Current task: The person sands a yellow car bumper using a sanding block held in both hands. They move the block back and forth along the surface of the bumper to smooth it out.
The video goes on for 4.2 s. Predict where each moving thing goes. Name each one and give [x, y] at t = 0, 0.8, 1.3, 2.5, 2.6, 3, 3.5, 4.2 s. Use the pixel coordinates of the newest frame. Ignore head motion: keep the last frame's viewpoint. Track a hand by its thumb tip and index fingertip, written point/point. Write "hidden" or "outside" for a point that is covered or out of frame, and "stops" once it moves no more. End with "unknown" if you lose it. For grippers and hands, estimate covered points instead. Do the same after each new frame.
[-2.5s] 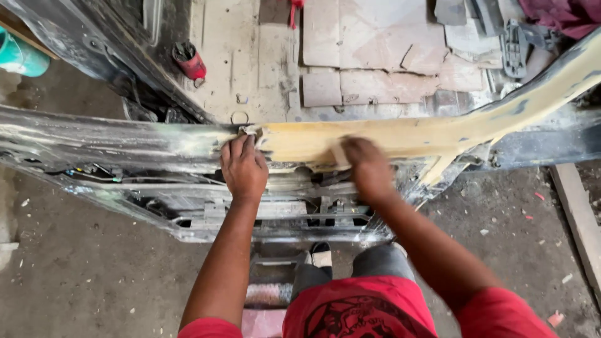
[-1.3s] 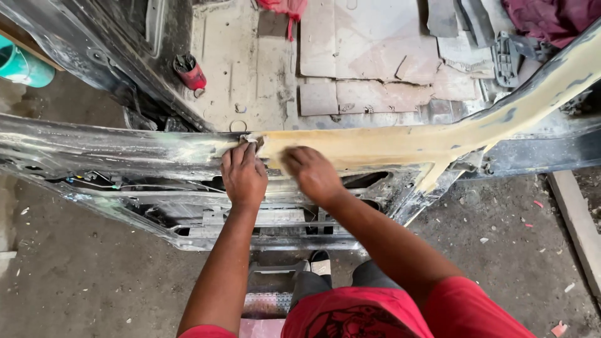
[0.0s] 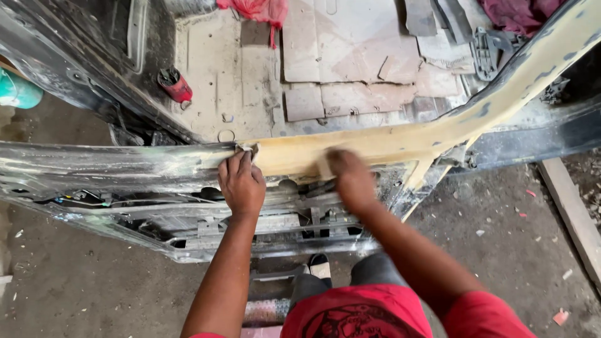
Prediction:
folded tan sandpaper: [325, 165] [359, 155] [342, 157] [334, 157] [380, 150] [348, 153] [271, 164] [452, 143]
crumpled gray-white sandpaper: [247, 150] [252, 151] [251, 150] [255, 151] [256, 151] [253, 149] [256, 150] [418, 143]
left hand: [253, 168]/[250, 156] [256, 168]/[253, 155] [255, 168]/[253, 155] [257, 166]/[255, 153] [257, 166]/[255, 153] [257, 164]/[256, 151] [259, 166]/[257, 151] [417, 160]/[423, 150]
right hand: [337, 164]/[329, 154] [361, 159]/[346, 147] [346, 162]/[340, 149] [345, 158]/[332, 146] [389, 147]/[375, 142] [362, 152]/[349, 144] [284, 172]/[270, 157] [450, 142]/[448, 125]

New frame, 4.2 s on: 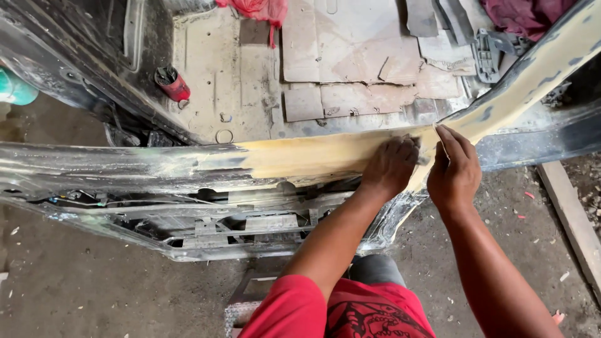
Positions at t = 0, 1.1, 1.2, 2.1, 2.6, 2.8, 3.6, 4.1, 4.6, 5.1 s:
folded tan sandpaper: [441, 143] [424, 147] [419, 148] [250, 163] [255, 162] [264, 162] [230, 160] [235, 161] [270, 157] [294, 153]
crumpled gray-white sandpaper: [409, 143] [355, 136] [352, 136] [182, 156] [224, 149] [216, 148] [206, 150] [204, 151] stops
left hand: [408, 160]/[414, 149] [358, 152]/[362, 140] [357, 156]/[359, 139] [192, 169]/[188, 157] [230, 166]/[225, 151] [224, 166]/[221, 150] [213, 168]/[209, 153] stops
right hand: [439, 142]/[437, 125] [430, 152]/[419, 137] [424, 150]/[413, 136] [267, 167]/[244, 157] [265, 162]/[252, 157] [276, 163]/[265, 154] [248, 165]/[230, 159] [256, 164]/[241, 153] [283, 158]/[276, 151] [308, 156]/[299, 145]

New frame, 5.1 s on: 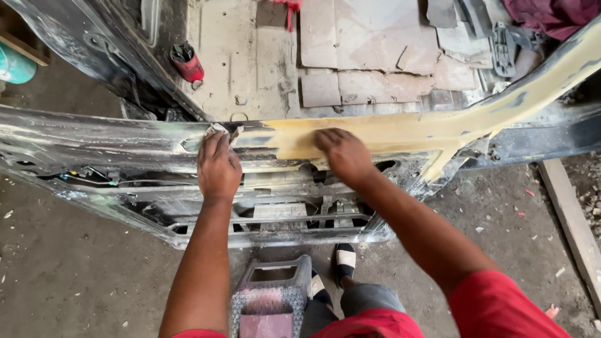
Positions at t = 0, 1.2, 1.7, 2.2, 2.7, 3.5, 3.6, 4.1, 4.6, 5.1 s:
folded tan sandpaper: [315, 145] [289, 152] [332, 154] [346, 150] [326, 153] [339, 149] [340, 154] [340, 125] [335, 127] [322, 131]
crumpled gray-white sandpaper: [222, 131] [249, 138] [249, 139] [251, 139] [248, 138] [249, 138] [249, 139] [260, 136] [253, 138] [274, 140]
left hand: [230, 150]/[227, 137] [259, 154]/[254, 141] [258, 152]/[255, 140] [260, 155]/[255, 142] [258, 157]/[255, 143] [259, 155]/[255, 143] [259, 155]/[254, 144] [265, 154]/[261, 143] [262, 153]/[258, 144] [278, 152]/[274, 138]
right hand: [329, 148]/[320, 136] [307, 157]/[293, 144] [345, 145]/[335, 140] [349, 152]/[341, 143] [344, 152]/[330, 145] [341, 162]/[345, 130] [342, 160]/[345, 127] [339, 128]/[340, 118] [334, 127]/[336, 127] [321, 128]/[323, 128]

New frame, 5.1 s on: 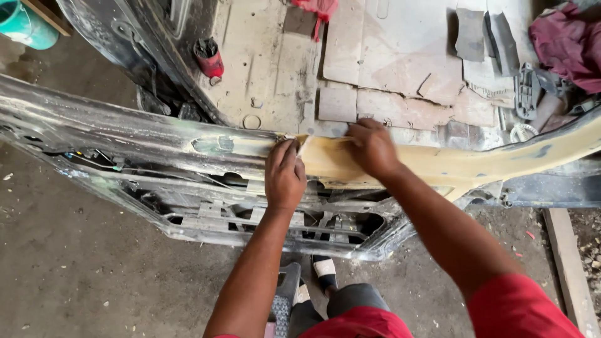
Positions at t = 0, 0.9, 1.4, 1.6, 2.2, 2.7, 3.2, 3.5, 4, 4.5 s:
folded tan sandpaper: [345, 141] [340, 137] [343, 138] [328, 139] [359, 138] [353, 137] [344, 140] [332, 137] [338, 139] [344, 137]
crumpled gray-white sandpaper: [295, 143] [271, 134] [272, 135] [273, 136] [275, 132] [275, 132] [286, 141] stops
left hand: [297, 155]/[295, 141] [279, 154]/[273, 138] [279, 154]/[273, 140] [278, 154]/[274, 139] [280, 155]/[277, 141] [281, 155]/[277, 141] [290, 155]/[288, 144] stops
right hand: [344, 138]/[346, 138] [339, 130]/[342, 137] [341, 131]/[343, 137] [323, 136]/[326, 137] [359, 131]/[361, 138] [353, 135]/[355, 137] [343, 134]/[345, 137] [328, 133]/[331, 137] [336, 132]/[338, 137] [346, 134]/[348, 138]

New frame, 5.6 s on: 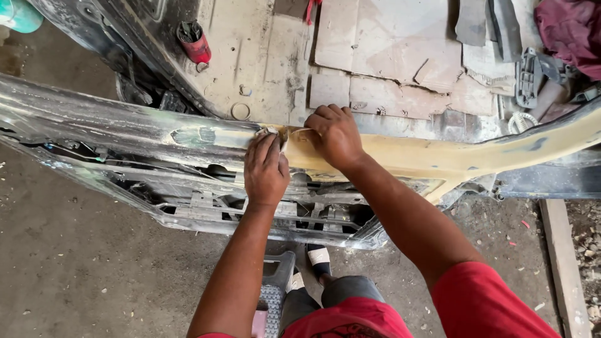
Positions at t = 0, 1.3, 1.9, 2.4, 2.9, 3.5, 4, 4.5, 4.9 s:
folded tan sandpaper: [303, 134] [358, 140] [319, 135] [290, 131] [268, 130] [325, 131] [325, 132] [323, 132] [305, 129]
crumpled gray-white sandpaper: [271, 134] [272, 133] [271, 134] [271, 133] [235, 129] stops
left hand: [278, 152]/[276, 139] [279, 152]/[276, 138] [279, 151]/[276, 138] [277, 152]/[275, 137] [244, 146]/[239, 134] stops
right hand: [308, 127]/[311, 129] [357, 141]/[364, 139] [316, 131]/[317, 133] [301, 126]/[303, 130] [275, 130]/[276, 126] [320, 125]/[325, 130] [315, 126]/[320, 130] [313, 130]/[320, 132] [303, 126]/[307, 129]

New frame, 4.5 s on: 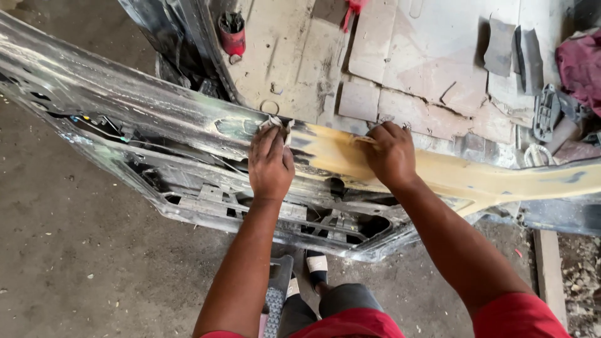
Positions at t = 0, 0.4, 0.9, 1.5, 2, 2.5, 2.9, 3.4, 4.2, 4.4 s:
folded tan sandpaper: [364, 141] [348, 136] [347, 134] [359, 139] [367, 140] [372, 139] [380, 145] [372, 142] [316, 127] [378, 143]
right hand: [354, 137]/[361, 141] [346, 132]/[350, 136] [343, 129]/[347, 132] [352, 134]/[361, 138] [357, 138]/[369, 142] [363, 136]/[372, 140] [370, 141]/[377, 146] [366, 138]/[376, 142] [323, 128]/[331, 128] [369, 138]/[378, 143]

